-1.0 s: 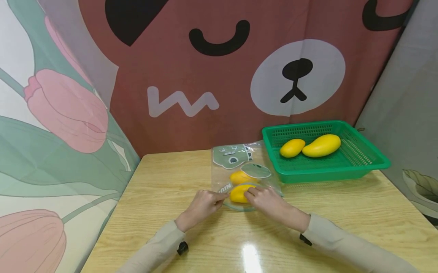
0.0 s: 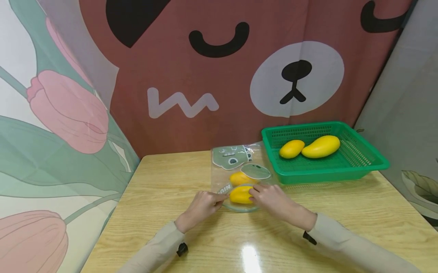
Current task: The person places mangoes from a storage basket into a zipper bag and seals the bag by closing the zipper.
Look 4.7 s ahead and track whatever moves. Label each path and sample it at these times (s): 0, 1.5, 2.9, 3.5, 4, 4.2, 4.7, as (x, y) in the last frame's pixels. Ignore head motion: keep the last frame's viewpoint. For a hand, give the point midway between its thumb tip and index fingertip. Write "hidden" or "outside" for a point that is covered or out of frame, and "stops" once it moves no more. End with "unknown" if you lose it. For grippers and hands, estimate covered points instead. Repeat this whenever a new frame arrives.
right hand: (253, 198) (263, 186) (273, 169) (285, 160) (293, 157) (295, 156) (302, 154)

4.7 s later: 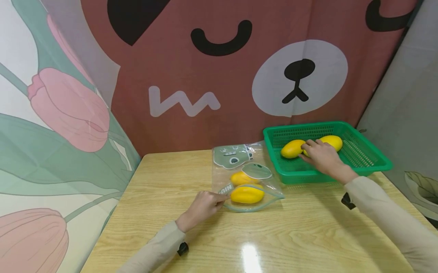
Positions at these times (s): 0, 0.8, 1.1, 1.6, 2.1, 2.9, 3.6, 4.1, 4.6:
right hand: (304, 154) (312, 153) (315, 152) (320, 151) (322, 149) (326, 149) stops

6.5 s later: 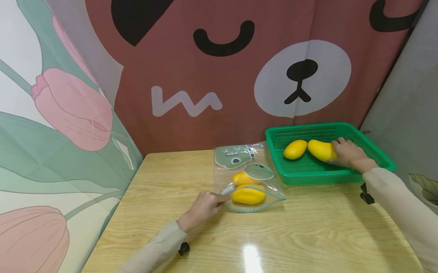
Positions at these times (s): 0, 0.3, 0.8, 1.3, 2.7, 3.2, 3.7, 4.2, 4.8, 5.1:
large curved yellow mango: (324, 152) (324, 151) (322, 150) (320, 149) (317, 148) (315, 148) (312, 148) (308, 149) (306, 149) (304, 150)
right hand: (333, 154) (333, 154) (329, 152) (327, 151) (325, 149) (323, 149) (320, 150) (317, 151) (315, 152) (313, 152)

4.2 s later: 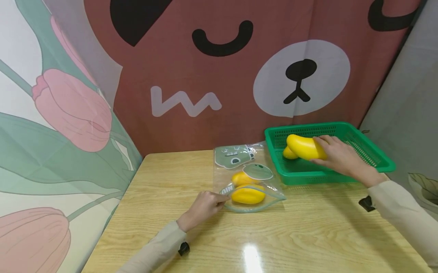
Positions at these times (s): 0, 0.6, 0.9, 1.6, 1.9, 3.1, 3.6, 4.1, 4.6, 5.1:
large curved yellow mango: (307, 149) (305, 149) (304, 150) (300, 151) (299, 152) (294, 157) (292, 158) (288, 161) (283, 167) (279, 172)
right hand: (316, 150) (314, 152) (312, 152) (309, 154) (308, 155) (303, 159) (301, 161) (296, 163) (291, 169) (287, 174)

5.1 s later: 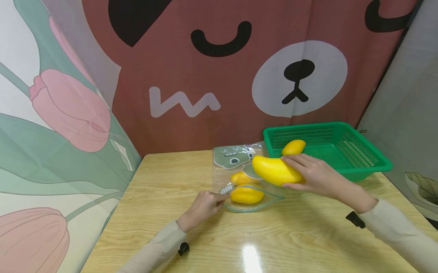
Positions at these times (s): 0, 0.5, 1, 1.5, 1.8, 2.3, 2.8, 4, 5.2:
large curved yellow mango: (277, 171) (272, 177) (271, 180) (268, 186) (265, 190) (261, 197) (256, 203) (251, 212) (247, 206)
right hand: (286, 174) (281, 179) (279, 182) (275, 187) (272, 191) (268, 198) (264, 204) (256, 213) (251, 207)

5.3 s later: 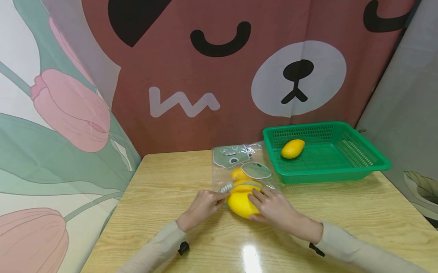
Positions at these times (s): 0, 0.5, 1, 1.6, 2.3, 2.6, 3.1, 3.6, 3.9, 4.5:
large curved yellow mango: (247, 205) (246, 201) (245, 199) (245, 199) (245, 198) (245, 197) (244, 195) stops
medium oval yellow mango: (246, 187) (246, 184) (244, 181) (245, 181) (244, 179) (243, 179) (243, 177) stops
small yellow mango: (242, 174) (242, 172) (241, 170) (241, 169) (241, 167) (241, 166) (241, 165) stops
right hand: (251, 207) (249, 206) (249, 206) (249, 204) (250, 200) (250, 199) (248, 197) stops

